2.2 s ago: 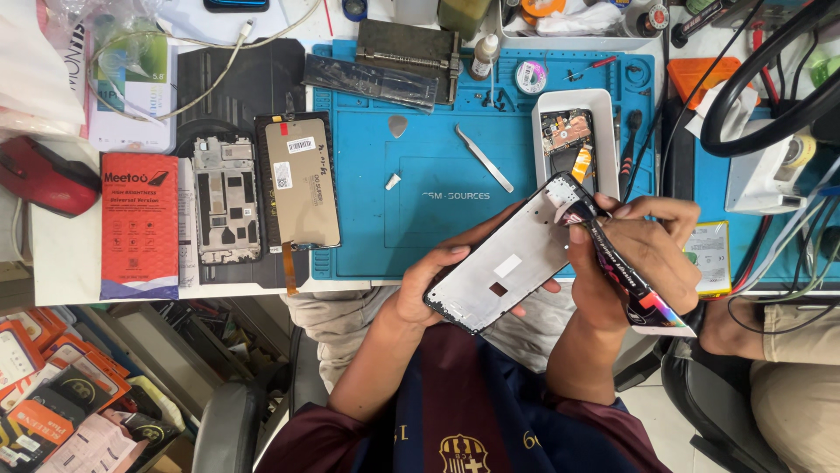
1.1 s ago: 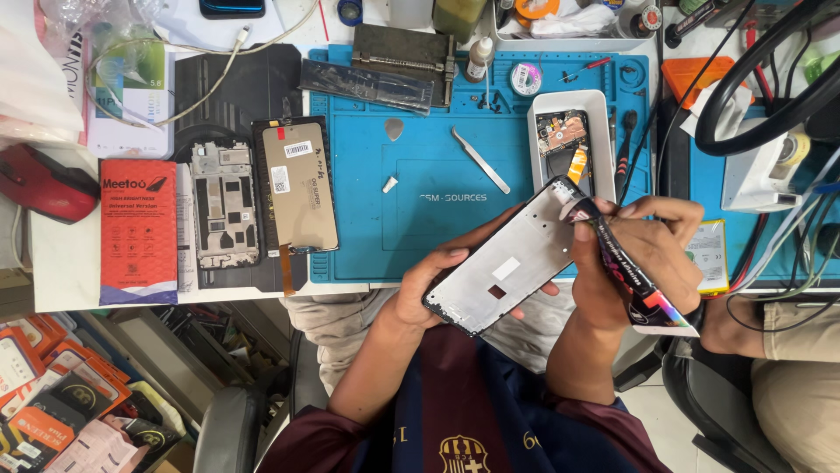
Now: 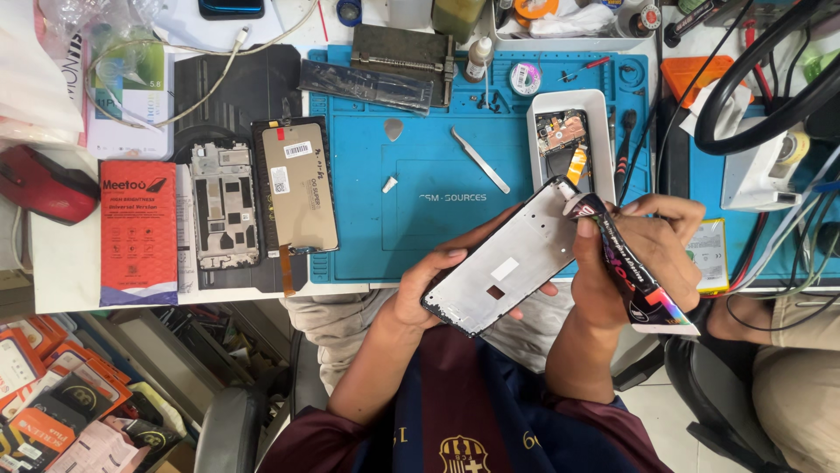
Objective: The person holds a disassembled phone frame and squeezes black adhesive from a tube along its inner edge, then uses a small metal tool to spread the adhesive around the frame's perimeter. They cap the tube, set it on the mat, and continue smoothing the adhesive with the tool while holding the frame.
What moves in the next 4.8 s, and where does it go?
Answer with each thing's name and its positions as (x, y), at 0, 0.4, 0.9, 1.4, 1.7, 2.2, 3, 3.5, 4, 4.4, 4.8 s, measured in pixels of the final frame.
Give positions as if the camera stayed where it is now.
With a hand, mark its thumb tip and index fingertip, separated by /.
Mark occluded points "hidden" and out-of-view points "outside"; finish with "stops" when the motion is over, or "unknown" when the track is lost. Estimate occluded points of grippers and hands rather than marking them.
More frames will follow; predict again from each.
silver phone frame with black rim: (505, 256) (506, 257) (505, 257) (507, 257) (507, 259) (507, 257) (497, 242) (447, 199) (470, 227) (459, 224) (459, 224)
black adhesive tube: (634, 272) (635, 271) (632, 275) (633, 277) (635, 277) (634, 276) (710, 289) (776, 321) (825, 345) (805, 311) (652, 261)
left hand: (458, 250)/(528, 207) (457, 250)/(527, 207) (457, 251)/(526, 208) (458, 251)/(527, 208) (459, 250)/(528, 208) (459, 249)/(528, 209) (441, 230)/(502, 188) (468, 229)/(410, 154) (458, 256)/(412, 178) (392, 196)/(374, 166) (405, 177)/(395, 169)
right hand: (573, 211)/(600, 220) (575, 212)/(603, 221) (575, 215)/(600, 227) (578, 215)/(605, 231) (578, 219)/(604, 232) (579, 215)/(605, 229) (684, 258)/(712, 248) outside outside/(834, 313) (817, 311)/(809, 276) (630, 249)/(646, 231)

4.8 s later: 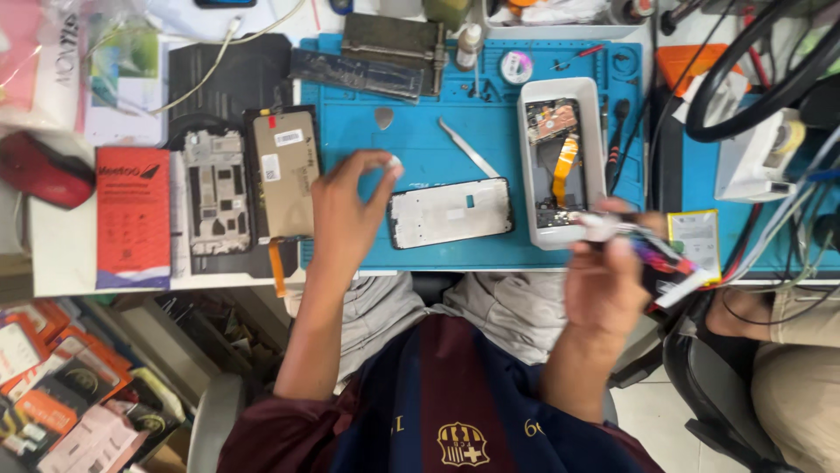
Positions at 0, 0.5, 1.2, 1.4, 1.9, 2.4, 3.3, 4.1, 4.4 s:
black adhesive tube: (646, 252) (579, 205) (573, 216) (573, 215) (612, 229) (564, 228) (553, 175) (547, 160) (543, 185)
small white tube cap: (394, 163) hidden hidden hidden (464, 221) (463, 216) (456, 184) (445, 175) (442, 185)
left hand: (399, 167)/(389, 159) (494, 254)/(491, 230) (488, 275)/(487, 252) (491, 276)/(491, 252) (465, 245)/(475, 218) (448, 226)/(434, 182) (447, 190)/(450, 174) (442, 183)/(442, 163) (451, 190)/(446, 174)
right hand: (624, 240)/(641, 222) (572, 231)/(545, 219) (572, 242)/(552, 233) (572, 241)/(552, 235) (546, 235)/(551, 213) (511, 231)/(523, 214) (504, 183)/(515, 167) (502, 166)/(507, 150) (490, 176)/(497, 163)

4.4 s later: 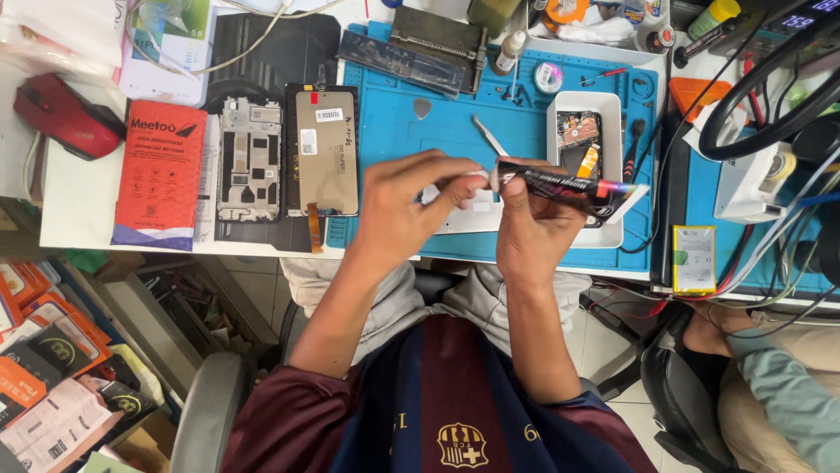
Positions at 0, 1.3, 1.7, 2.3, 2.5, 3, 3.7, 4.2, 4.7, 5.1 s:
silver phone frame with black rim: (470, 209) (467, 211) (478, 306) (470, 318) (468, 320) (470, 323) (471, 318) (475, 310) (491, 292) (494, 288)
black adhesive tube: (567, 188) (490, 118) stops
small white tube cap: (478, 176) (448, 150) stops
left hand: (480, 184)/(478, 168) (458, 241)/(409, 124) (450, 187)/(532, 209) (467, 191)/(548, 233) (472, 194)/(548, 237) (474, 198)/(552, 238) (468, 195)/(550, 237) (469, 189)/(546, 233) (484, 187)/(562, 222) (479, 186)/(555, 222)
right hand: (513, 177)/(520, 166) (537, 146)/(532, 115) (583, 265)/(583, 181) (571, 335)/(566, 227) (565, 342)/(559, 238) (559, 349)/(564, 247) (581, 368)/(574, 246) (594, 355)/(580, 237) (616, 345)/(593, 243) (591, 340)/(576, 243)

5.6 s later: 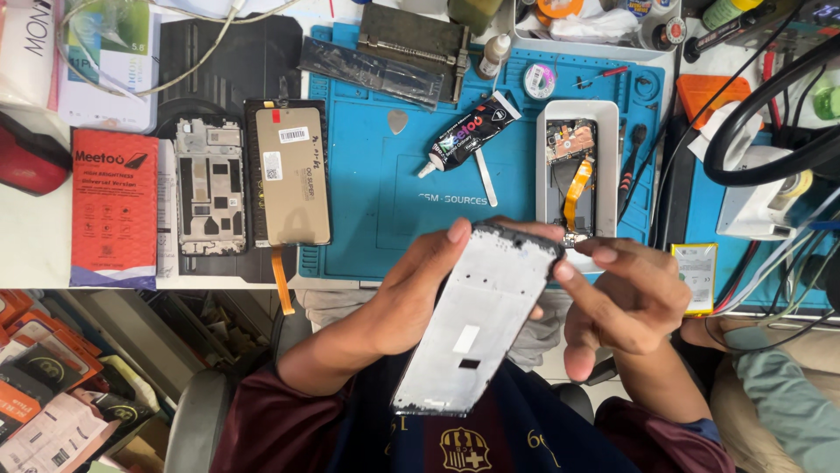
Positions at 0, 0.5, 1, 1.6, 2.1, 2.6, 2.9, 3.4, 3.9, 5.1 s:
silver phone frame with black rim: (478, 319) (484, 303) (490, 294) (490, 276) (494, 273) (491, 267) (493, 265) (492, 261) (494, 251) (485, 216)
left hand: (460, 216)/(544, 242) (469, 209)/(546, 223) (479, 202)/(551, 211) (468, 175)/(547, 188) (466, 169)/(546, 184) (463, 160)/(544, 174) (462, 160)/(547, 160) (458, 154)/(543, 150) (453, 145)/(537, 144) (422, 106)/(513, 99)
right hand: (570, 383)/(560, 266) (574, 369)/(559, 249) (570, 354)/(559, 243) (571, 363)/(548, 259) (568, 367)/(548, 259) (560, 368)/(542, 259) (556, 338)/(548, 227) (552, 342)/(540, 230) (553, 352)/(546, 235) (542, 380)/(528, 266)

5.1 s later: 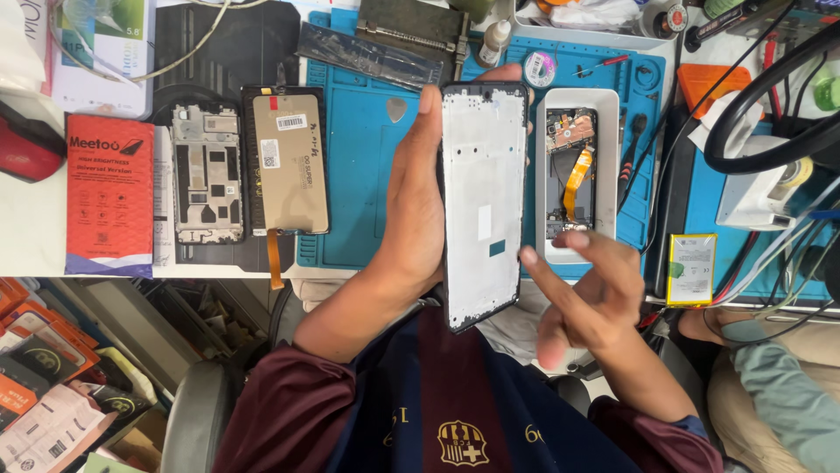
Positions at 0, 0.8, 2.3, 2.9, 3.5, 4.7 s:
silver phone frame with black rim: (484, 204) (482, 192) (466, 183) (434, 191) (407, 218) (411, 183)
left hand: (421, 91)/(513, 85) (417, 83)/(507, 62) (369, 89)/(474, 62) (287, 241)/(420, 74) (316, 316)/(465, 165) (346, 282)/(464, 136)
right hand: (540, 370)/(527, 256) (538, 350)/(531, 237) (541, 361)/(541, 257) (456, 310)/(624, 270) (484, 335)/(628, 292) (506, 344)/(597, 273)

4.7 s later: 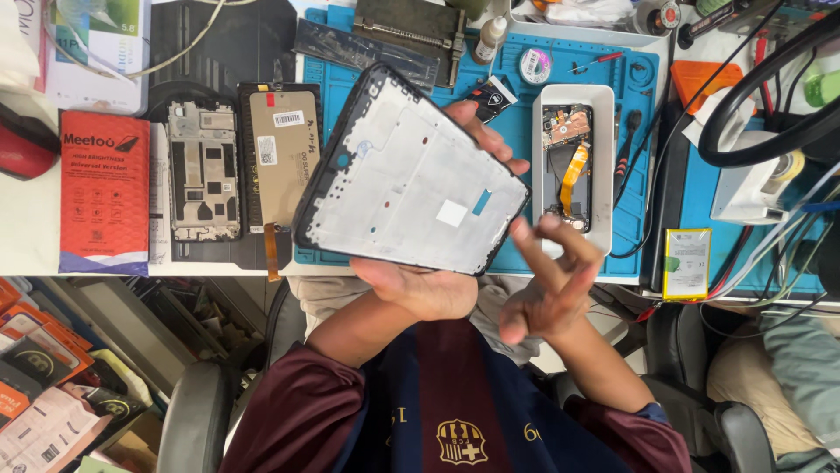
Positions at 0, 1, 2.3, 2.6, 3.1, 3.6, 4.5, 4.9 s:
silver phone frame with black rim: (409, 177) (402, 161) (395, 160) (395, 162) (396, 160) (406, 165) (457, 258) (468, 245)
left hand: (345, 276)/(462, 131) (334, 247)/(445, 107) (321, 246)/(433, 109) (314, 244)/(436, 112) (316, 237)/(434, 111) (323, 231)/(424, 116) (424, 238)/(501, 266) (418, 256)/(486, 193)
right hand: (505, 340)/(594, 267) (494, 351)/(560, 261) (501, 352)/(550, 254) (529, 331)/(594, 242) (526, 338)/(581, 257) (472, 288)/(660, 219) (552, 259)/(648, 129) (559, 209)/(683, 221)

